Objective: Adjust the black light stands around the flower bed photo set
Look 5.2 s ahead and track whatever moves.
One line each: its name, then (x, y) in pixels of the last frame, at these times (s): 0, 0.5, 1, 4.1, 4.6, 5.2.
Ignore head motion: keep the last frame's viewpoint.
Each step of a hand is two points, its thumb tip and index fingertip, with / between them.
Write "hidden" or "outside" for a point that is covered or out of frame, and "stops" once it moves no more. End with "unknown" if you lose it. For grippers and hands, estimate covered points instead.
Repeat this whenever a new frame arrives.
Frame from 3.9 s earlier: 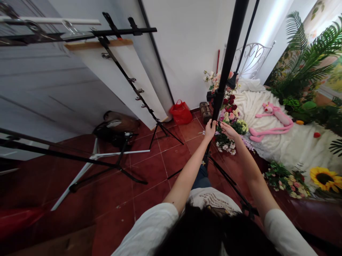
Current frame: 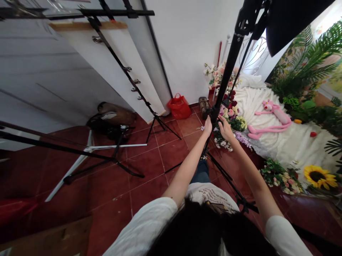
black light stand with softbox: (215, 112) (215, 112) (215, 113) (214, 114) (215, 127) (215, 127)
black light stand with red-striped LED lamp: (318, 241) (318, 241) (318, 241) (318, 241) (318, 241) outside
right hand: (219, 122)/(218, 116) (223, 118)/(219, 115) (220, 118)/(222, 115) (250, 186)/(250, 186) (272, 229)/(272, 231) outside

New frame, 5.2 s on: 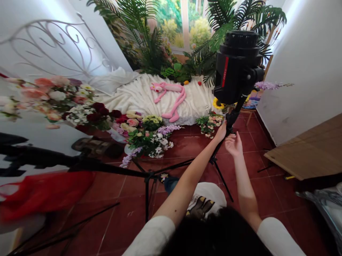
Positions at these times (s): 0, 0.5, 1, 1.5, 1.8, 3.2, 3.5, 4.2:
black light stand with red-striped LED lamp: (231, 121) (232, 120) (232, 118) (231, 119) (232, 118) (240, 100) stops
left hand: (226, 120)/(231, 126) (225, 120)/(232, 126) (228, 124)/(229, 122) (233, 127)/(231, 125) (234, 126)/(231, 125) (241, 108)/(237, 103) unknown
right hand: (235, 132)/(235, 136) (236, 135)/(236, 137) (225, 140)/(231, 135) (223, 131)/(224, 129) (222, 132)/(224, 129) (223, 132)/(227, 130) (233, 134)/(235, 140) (235, 131)/(233, 141)

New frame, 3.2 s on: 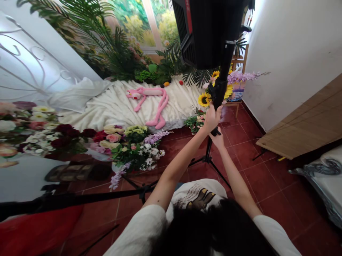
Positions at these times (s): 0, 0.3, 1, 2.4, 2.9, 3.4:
black light stand with red-striped LED lamp: (218, 98) (218, 98) (219, 97) (218, 106) stops
right hand: (209, 132)/(213, 129) (219, 133)/(222, 139) (220, 129)/(221, 139) (218, 131)/(217, 137) unknown

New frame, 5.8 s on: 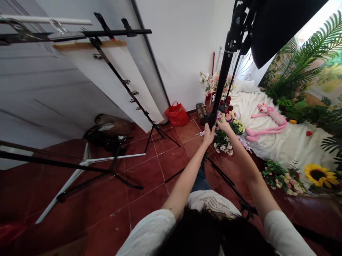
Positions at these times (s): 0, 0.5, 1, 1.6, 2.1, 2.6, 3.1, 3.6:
black light stand with softbox: (213, 117) (213, 119) (213, 118) (213, 118) (213, 116) (215, 105) (219, 94) (220, 87)
left hand: (214, 125)/(210, 122) (216, 126)/(209, 121) (217, 125)/(209, 121) (216, 125)/(210, 121) (215, 125)/(212, 122) (216, 116)/(214, 113) (219, 103)/(218, 100) (220, 99)/(219, 94)

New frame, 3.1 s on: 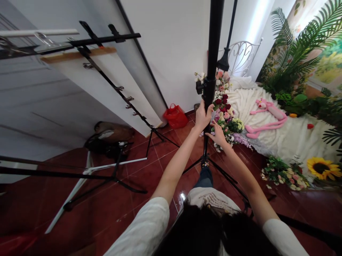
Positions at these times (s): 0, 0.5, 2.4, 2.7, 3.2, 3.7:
left hand: (212, 105)/(211, 102) (212, 100)/(211, 95) (212, 104)/(211, 100) (209, 113)/(212, 114) (207, 117)/(211, 123) (207, 118)/(211, 124)
right hand: (206, 133)/(209, 126) (207, 132)/(208, 125) (211, 123)/(212, 123) (213, 122)/(210, 123) (217, 122)/(214, 123) (214, 119)/(217, 124)

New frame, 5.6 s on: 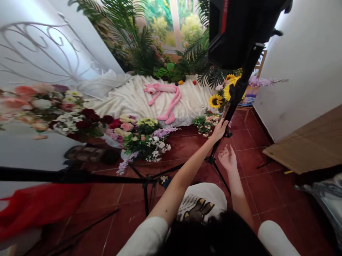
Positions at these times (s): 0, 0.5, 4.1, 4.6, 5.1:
black light stand with red-striped LED lamp: hidden (239, 100) (233, 124) (231, 121) (231, 120)
right hand: (228, 144)/(226, 146) (231, 133)/(231, 136) (226, 148)/(224, 135) (227, 145)/(225, 135) (226, 147)/(224, 138)

